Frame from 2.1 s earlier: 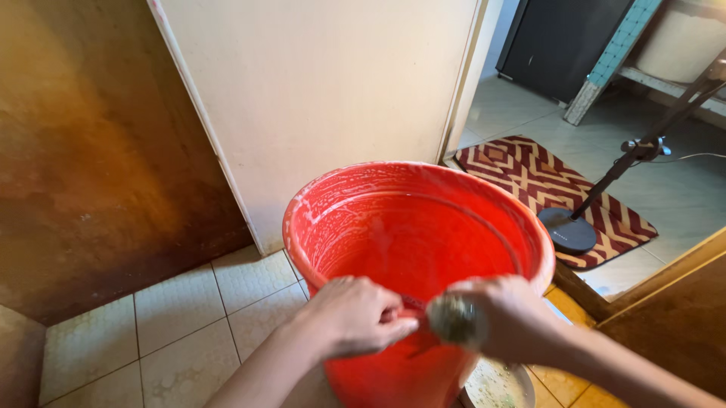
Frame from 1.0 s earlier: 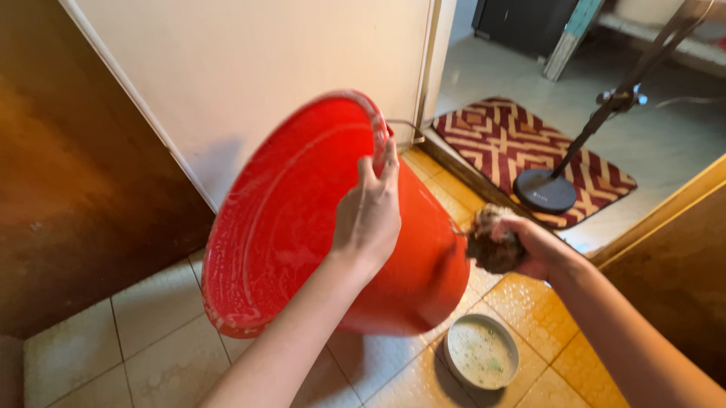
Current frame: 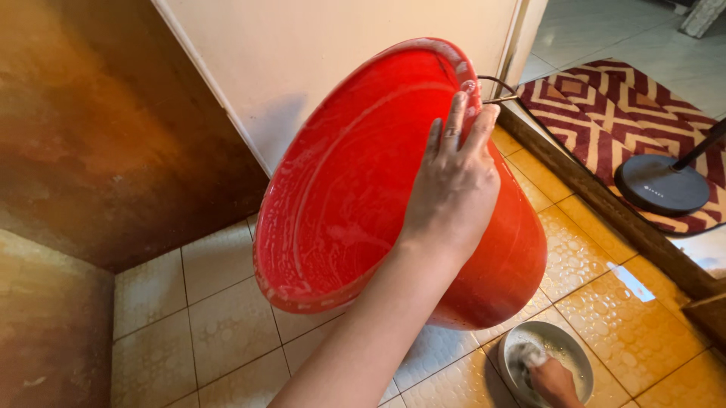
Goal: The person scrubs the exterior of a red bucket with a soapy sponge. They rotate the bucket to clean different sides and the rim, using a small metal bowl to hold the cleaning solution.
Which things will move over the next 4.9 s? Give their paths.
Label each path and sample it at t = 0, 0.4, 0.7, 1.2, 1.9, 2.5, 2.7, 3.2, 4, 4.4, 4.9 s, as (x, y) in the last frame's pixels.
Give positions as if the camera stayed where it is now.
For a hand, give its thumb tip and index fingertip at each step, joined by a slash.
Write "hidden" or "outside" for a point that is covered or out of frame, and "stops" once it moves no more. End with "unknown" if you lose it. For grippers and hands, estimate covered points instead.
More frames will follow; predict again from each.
red plastic bucket: (399, 193) (393, 200) (392, 202) (397, 197) (393, 204) (363, 219) (333, 238) (296, 268) (287, 290) (334, 288) (342, 286)
soapy green sponge: (526, 358) (522, 370) (531, 372) (534, 376) (543, 371) (573, 224) (432, 175) (344, 214) (359, 209) (327, 228) (334, 219)
left hand: (479, 160)/(475, 163) (486, 161)/(482, 165) (483, 153)/(488, 152) (469, 154)/(474, 148) (457, 155)/(466, 158) (407, 180)/(436, 117) (357, 193)/(345, 112) (280, 230)/(259, 169) (243, 288)/(219, 240) (240, 316)/(219, 284) (237, 323)/(223, 298)
right hand: (528, 359)/(535, 362) (522, 364)/(525, 366) (528, 355)/(534, 358) (534, 386)/(537, 361) (540, 370)/(550, 373) (539, 232)/(537, 219) (419, 160)/(415, 156) (328, 216)/(327, 209) (340, 181)/(359, 173) (308, 203)/(319, 192) (318, 199)/(332, 181)

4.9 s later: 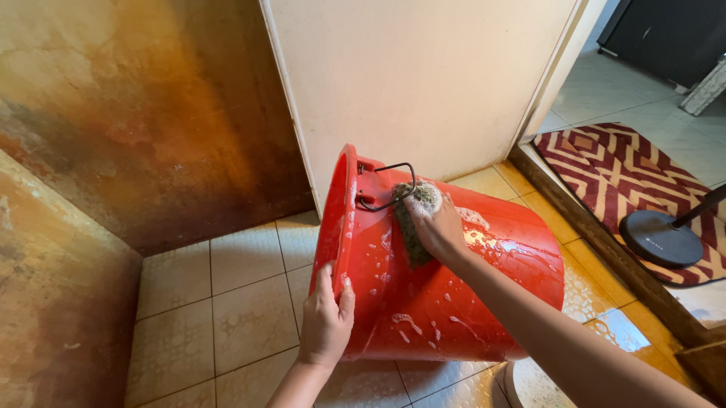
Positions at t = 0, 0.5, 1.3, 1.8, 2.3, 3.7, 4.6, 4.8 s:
red plastic bucket: (431, 263) (430, 263) (436, 282) (439, 282) (436, 280) (433, 278) (445, 284) (447, 283)
soapy green sponge: (416, 216) (431, 208) (410, 221) (412, 221) (414, 226) (369, 295) (497, 224) (491, 230)
left hand: (347, 283)/(337, 263) (361, 239)/(352, 222) (340, 214)/(336, 215) (344, 213)/(340, 218) (338, 233)/(323, 211) (335, 235)/(318, 208) (339, 232)/(330, 196) (424, 230)/(405, 200)
right hand: (409, 199)/(416, 187) (424, 188)/(428, 191) (402, 204)/(406, 206) (403, 203)/(408, 209) (406, 214)/(421, 208) (361, 317)/(355, 260) (506, 221)/(512, 198) (484, 218)/(510, 202)

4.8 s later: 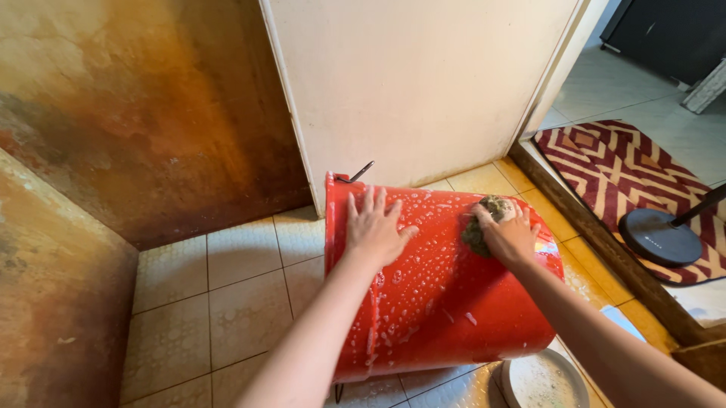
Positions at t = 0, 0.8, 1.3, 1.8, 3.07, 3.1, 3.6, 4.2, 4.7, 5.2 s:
red plastic bucket: (442, 278) (432, 272) (415, 287) (406, 294) (409, 289) (408, 288) (424, 282) (430, 283) stops
soapy green sponge: (488, 223) (436, 233) (499, 221) (438, 236) (436, 221) (452, 218) (416, 288) (445, 289) (413, 227) (431, 220)
left hand: (419, 224)/(400, 194) (416, 238)/(407, 203) (368, 255)/(363, 218) (360, 265)/(353, 224) (367, 258)/(360, 222) (368, 259)/(361, 222) (377, 251)/(374, 221) (379, 252)/(377, 219) (363, 227)/(374, 214) (356, 224)/(372, 217)
right hand: (481, 211)/(508, 195) (426, 234)/(436, 207) (495, 218)/(512, 211) (432, 240)/(437, 220) (431, 217)/(434, 203) (445, 212)/(450, 200) (405, 307)/(408, 267) (434, 330)/(438, 273) (399, 240)/(406, 215) (423, 212)/(428, 219)

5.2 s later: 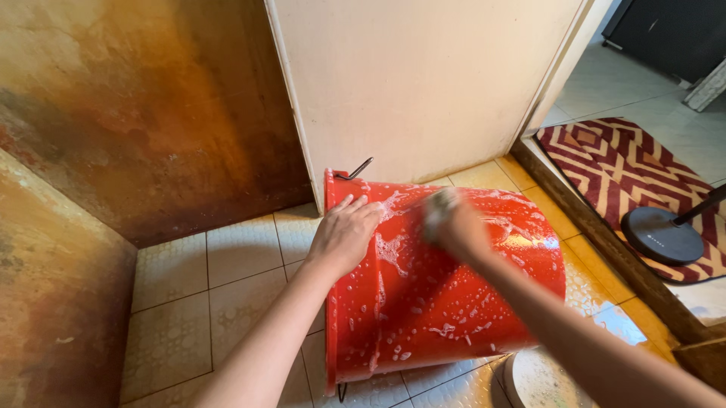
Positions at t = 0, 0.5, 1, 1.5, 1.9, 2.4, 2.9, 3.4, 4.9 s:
red plastic bucket: (440, 275) (439, 275) (435, 273) (438, 273) (426, 268) (418, 266) (416, 269) (424, 270) (442, 278)
soapy green sponge: (440, 215) (454, 207) (482, 211) (404, 216) (461, 193) (444, 187) (366, 187) (501, 210) (529, 226)
left hand: (365, 218)/(381, 211) (361, 222)/(378, 210) (357, 219)/(369, 205) (361, 221)/(364, 202) (355, 222)/(358, 206) (347, 223)/(355, 207) (347, 227)/(355, 209) (346, 221)/(359, 209) (361, 205)/(343, 163)
right hand: (432, 206)/(437, 214) (433, 201)/(447, 195) (475, 205)/(505, 182) (407, 220)/(409, 204) (459, 197)/(469, 187) (443, 189)/(446, 192) (365, 188)/(367, 183) (505, 216)/(518, 210) (540, 227)/(546, 229)

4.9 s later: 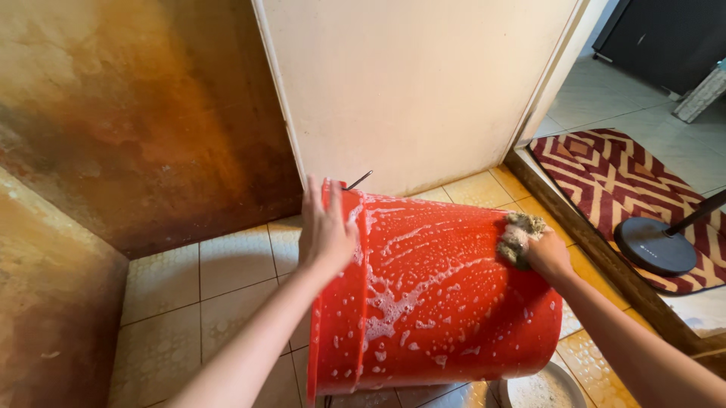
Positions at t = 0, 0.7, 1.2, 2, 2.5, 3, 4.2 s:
red plastic bucket: (431, 291) (435, 291) (439, 268) (451, 272) (459, 264) (465, 268) (478, 267)
soapy green sponge: (520, 238) (531, 242) (554, 255) (532, 241) (558, 245) (530, 246) (540, 245)
left hand: (348, 218)/(329, 176) (338, 177)/(341, 189) (373, 162)/(368, 179) (432, 199)/(423, 179) (478, 200)/(511, 207) (492, 195)/(500, 208) (531, 192)/(555, 200)
right hand: (531, 240)/(537, 241) (525, 231)/(564, 223) (550, 242)/(588, 245) (525, 240)/(523, 228) (554, 248)/(543, 233) (525, 237)/(523, 237) (538, 224)/(524, 233)

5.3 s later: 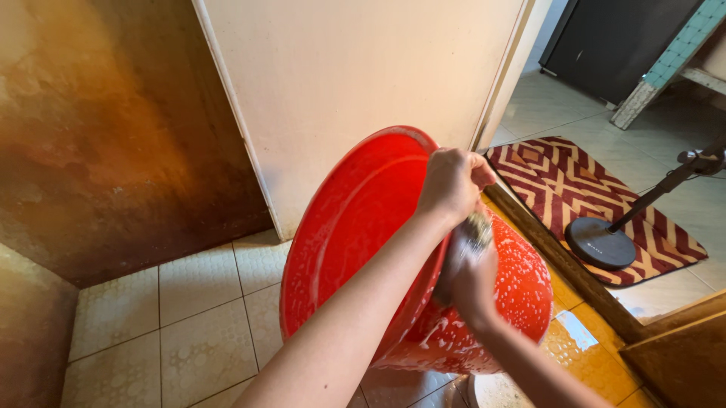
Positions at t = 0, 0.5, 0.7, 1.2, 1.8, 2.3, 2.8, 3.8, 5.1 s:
red plastic bucket: (414, 261) (413, 280) (409, 282) (404, 276) (368, 276) (348, 289) (336, 288) stops
soapy green sponge: (465, 252) (492, 252) (480, 274) (475, 268) (455, 272) (441, 282) (415, 246) (391, 239) (428, 254)
left hand: (478, 177)/(490, 179) (442, 203)/(475, 179) (438, 185)/(409, 136) (397, 188)/(383, 154) (368, 213)/(363, 165) (398, 210)/(388, 168) (376, 207)/(387, 200) (364, 202)/(365, 203) (361, 224)/(389, 191)
right hand: (458, 226)/(458, 215) (491, 233)/(483, 242) (477, 266)/(480, 248) (474, 254)/(471, 265) (459, 250)/(454, 249) (440, 270)/(440, 250) (417, 229)/(413, 239) (387, 226)/(387, 225) (428, 231)/(416, 244)

